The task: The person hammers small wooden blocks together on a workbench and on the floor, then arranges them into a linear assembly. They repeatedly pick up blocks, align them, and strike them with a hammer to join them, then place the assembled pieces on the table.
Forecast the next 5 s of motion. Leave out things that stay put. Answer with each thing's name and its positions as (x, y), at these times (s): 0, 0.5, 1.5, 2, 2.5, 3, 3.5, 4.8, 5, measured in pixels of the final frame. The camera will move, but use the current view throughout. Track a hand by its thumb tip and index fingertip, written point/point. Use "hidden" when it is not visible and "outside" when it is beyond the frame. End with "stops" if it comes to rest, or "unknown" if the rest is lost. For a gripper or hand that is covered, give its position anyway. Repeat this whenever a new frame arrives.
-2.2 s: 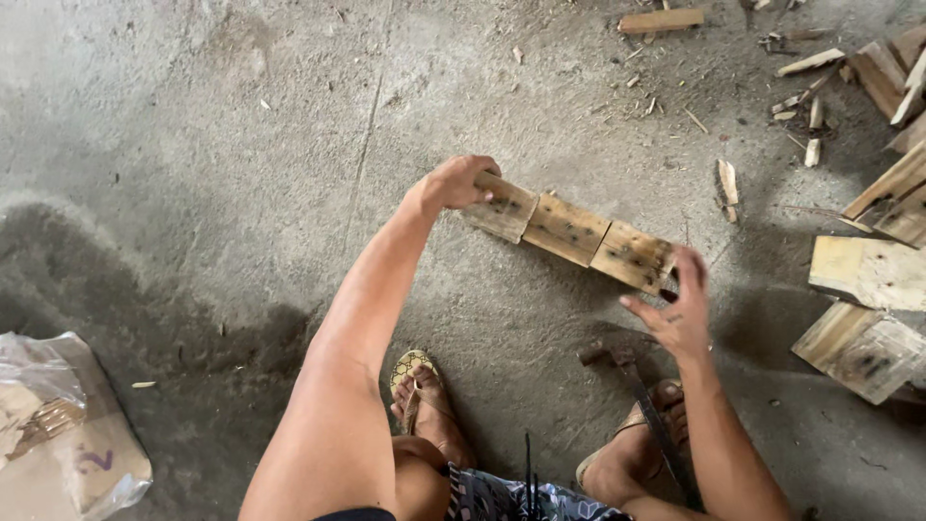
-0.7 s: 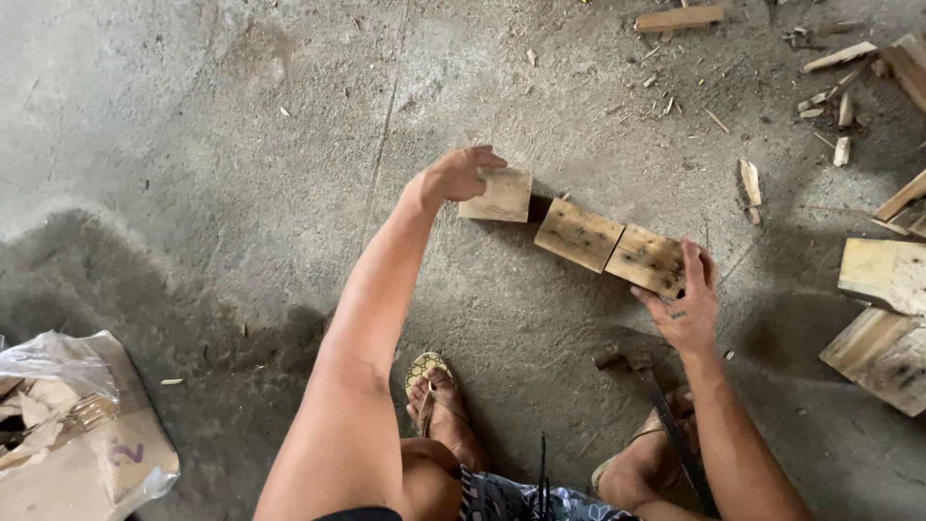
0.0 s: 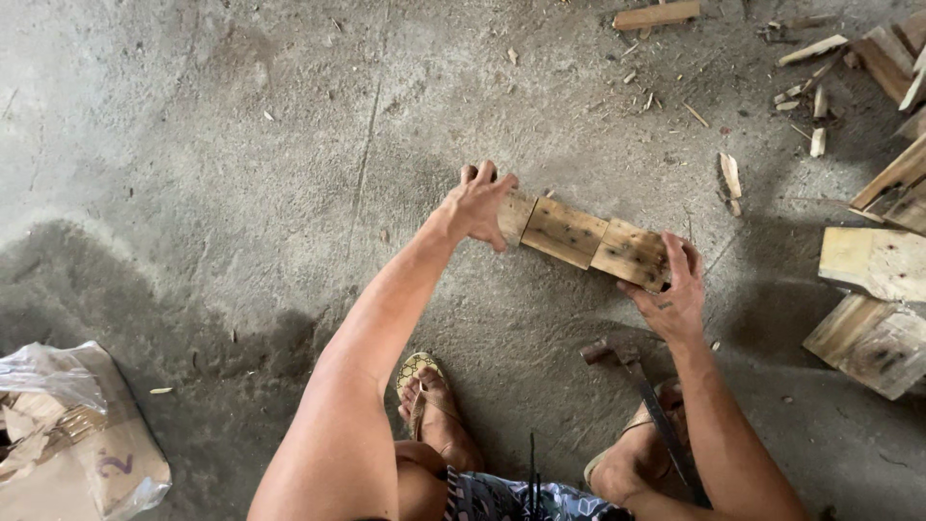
pale wooden block with a split side: (508, 216) (510, 212) (515, 216) (478, 206) (478, 205) (488, 195) (377, 239) hidden hidden
golden-brown wooden block with nail marks: (564, 233) (562, 234) (561, 239) (561, 239) (559, 242) (563, 225) (522, 273) hidden hidden
tan wooden block with dark nail stains: (631, 255) (629, 255) (628, 268) (628, 268) (634, 275) (623, 252) (652, 314) hidden hidden
claw hammer with black handle: (651, 405) (651, 405) (651, 405) (640, 392) (648, 297) (650, 269) (745, 320) hidden hidden
left hand: (502, 254)/(518, 181) (501, 251)/(521, 179) (505, 269)/(531, 170) (528, 270)/(556, 200) (533, 272)/(553, 199) (546, 244)/(577, 185) (486, 330)/(505, 202) unknown
right hand: (605, 275)/(661, 209) (599, 276)/(658, 209) (613, 343)/(691, 290) (622, 407)/(660, 364) (627, 315)/(646, 267) (622, 268)/(630, 209) (703, 342)/(681, 241) unknown

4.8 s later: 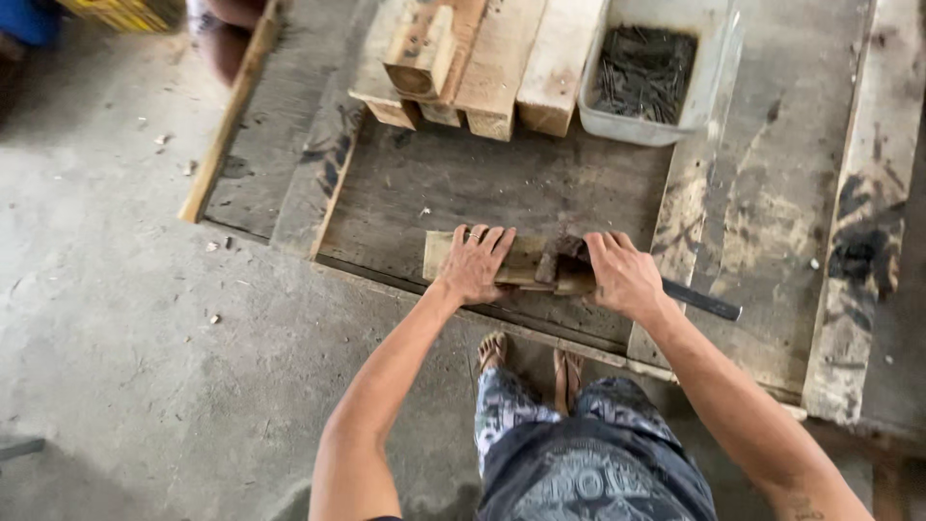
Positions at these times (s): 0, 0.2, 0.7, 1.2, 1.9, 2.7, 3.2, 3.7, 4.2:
pale wooden block with a split side: (446, 256) (444, 263) (450, 269) (477, 268) (473, 245) (472, 276) (464, 274) (458, 258) (460, 255)
golden-brown wooden block with nail marks: (521, 260) (520, 266) (532, 271) (532, 271) (533, 270) (526, 278) (535, 276) (539, 273) (540, 271)
tan wooden block with dark nail stains: (576, 272) (578, 275) (596, 272) (596, 272) (587, 270) (576, 280) (586, 278) (590, 273) (595, 271)
claw hammer with black handle: (637, 278) (632, 288) (734, 272) (702, 284) stops
left hand: (506, 297)/(509, 229) (509, 302)/(512, 236) (516, 317)/(522, 235) (450, 300)/(464, 223) (462, 235)/(465, 215) (455, 309)/(477, 249) (435, 312)/(437, 232) (427, 260)/(431, 231) (422, 229)/(434, 256)
right hand: (592, 292)/(592, 243) (577, 295)/(602, 246) (706, 244)/(722, 241) (611, 309)/(644, 243) (580, 314)/(588, 249) (565, 322)/(571, 257) (575, 317)/(579, 254) stops

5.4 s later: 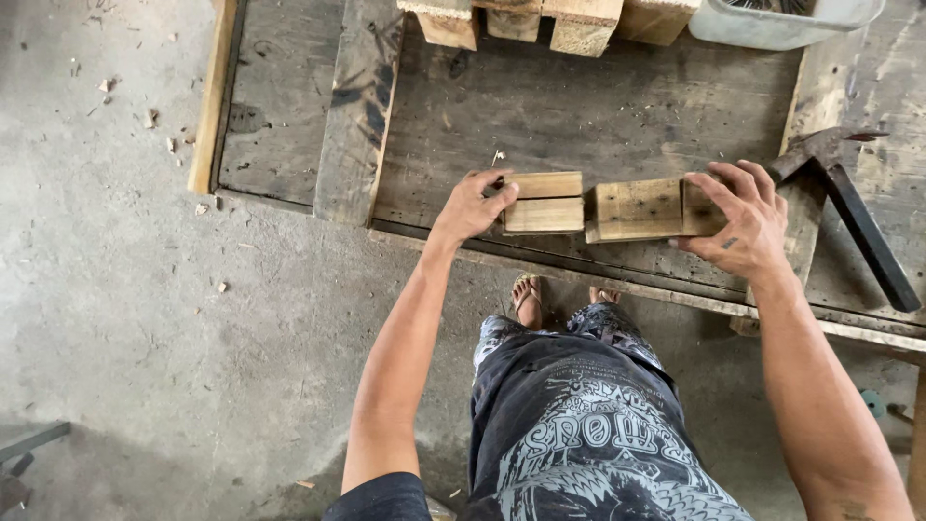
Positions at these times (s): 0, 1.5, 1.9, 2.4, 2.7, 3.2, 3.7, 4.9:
golden-brown wooden block with nail marks: (637, 210) (629, 211) (621, 213) (615, 211) stops
tan wooden block with dark nail stains: (703, 205) (694, 211) (685, 212) (678, 211) (678, 212) (678, 215) (681, 212) (691, 213)
left hand: (518, 189)/(511, 170) (530, 199)/(511, 174) (520, 257)/(571, 176) (532, 255)/(532, 171) (541, 256)/(540, 172) (544, 254)/(536, 174) (524, 201)/(523, 166) (539, 245)/(545, 162)
right hand: (676, 250)/(690, 178) (667, 253)/(682, 183) (661, 256)/(676, 183) (659, 253)/(670, 180) (657, 256)/(669, 181) (665, 253)/(683, 179) (657, 256)/(681, 179) (685, 257)/(747, 173)

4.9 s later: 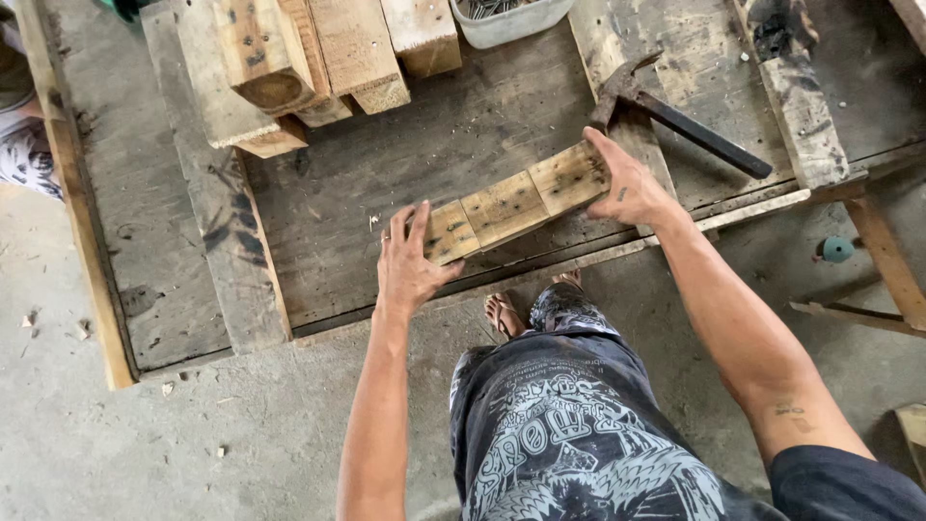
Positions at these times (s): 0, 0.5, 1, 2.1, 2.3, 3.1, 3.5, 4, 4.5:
pale wooden block with a split side: (449, 233) (449, 231) (442, 234) (442, 389) (504, 358) hidden hidden hidden (582, 204)
golden-brown wooden block with nail marks: (503, 210) (507, 213) (502, 215) (466, 225) (466, 225) (466, 225) (466, 225) hidden hidden
tan wooden block with dark nail stains: (569, 179) (574, 188) (563, 193) (547, 199) (547, 199) (547, 199) (547, 199) hidden hidden
left hand: (462, 271)/(427, 200) (457, 273)/(426, 197) (446, 279)/(430, 201) (452, 417)/(437, 346) (533, 379)/(515, 328) (638, 379)/(640, 377) (612, 391)/(615, 390) unknown
right hand: (586, 217)/(593, 126) (582, 226)/(596, 139) (563, 247)/(575, 146) (571, 348)/(575, 321) (590, 379)/(595, 355) (618, 415)/(621, 399) (563, 341)/(564, 324) (668, 251)/(693, 242) (679, 245)/(706, 249)

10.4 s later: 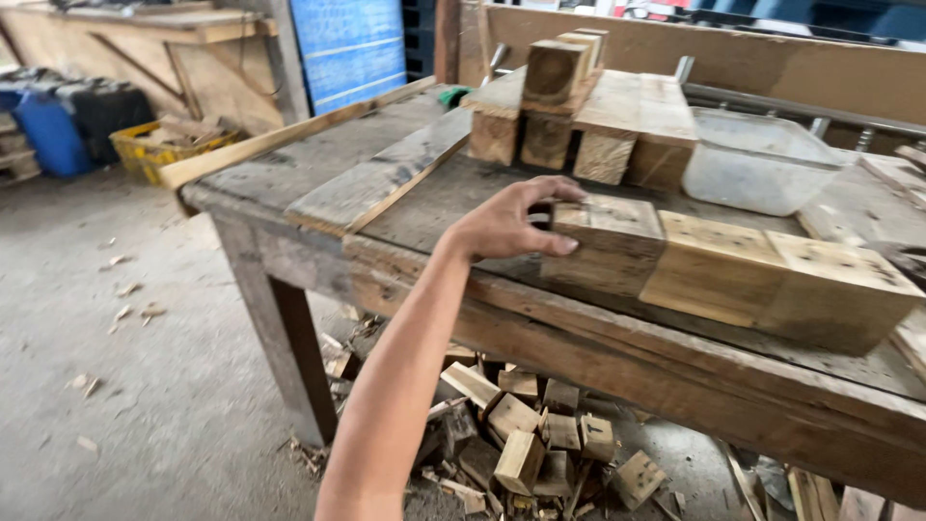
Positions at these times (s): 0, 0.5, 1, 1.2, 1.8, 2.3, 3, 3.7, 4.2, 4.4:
golden-brown wooden block with nail marks: (712, 269) (712, 269) (712, 269) (712, 269) (695, 280) (699, 279) (704, 282) (704, 282) (706, 257) (867, 192)
tan wooden block with dark nail stains: (836, 294) (836, 294) (836, 294) (836, 294) (806, 303) (820, 304) (848, 321) stops
weathered grey wooden block: (605, 245) (595, 248) (584, 247) stops
left hand: (571, 256)/(584, 196) (570, 276)/(579, 207) (566, 271)/(559, 177) (563, 267)/(564, 198) (563, 269)/(562, 202) (564, 270)/(567, 204) (563, 283)/(532, 166) (570, 281)/(537, 186) (574, 278)/(542, 195) (574, 281)/(546, 193)

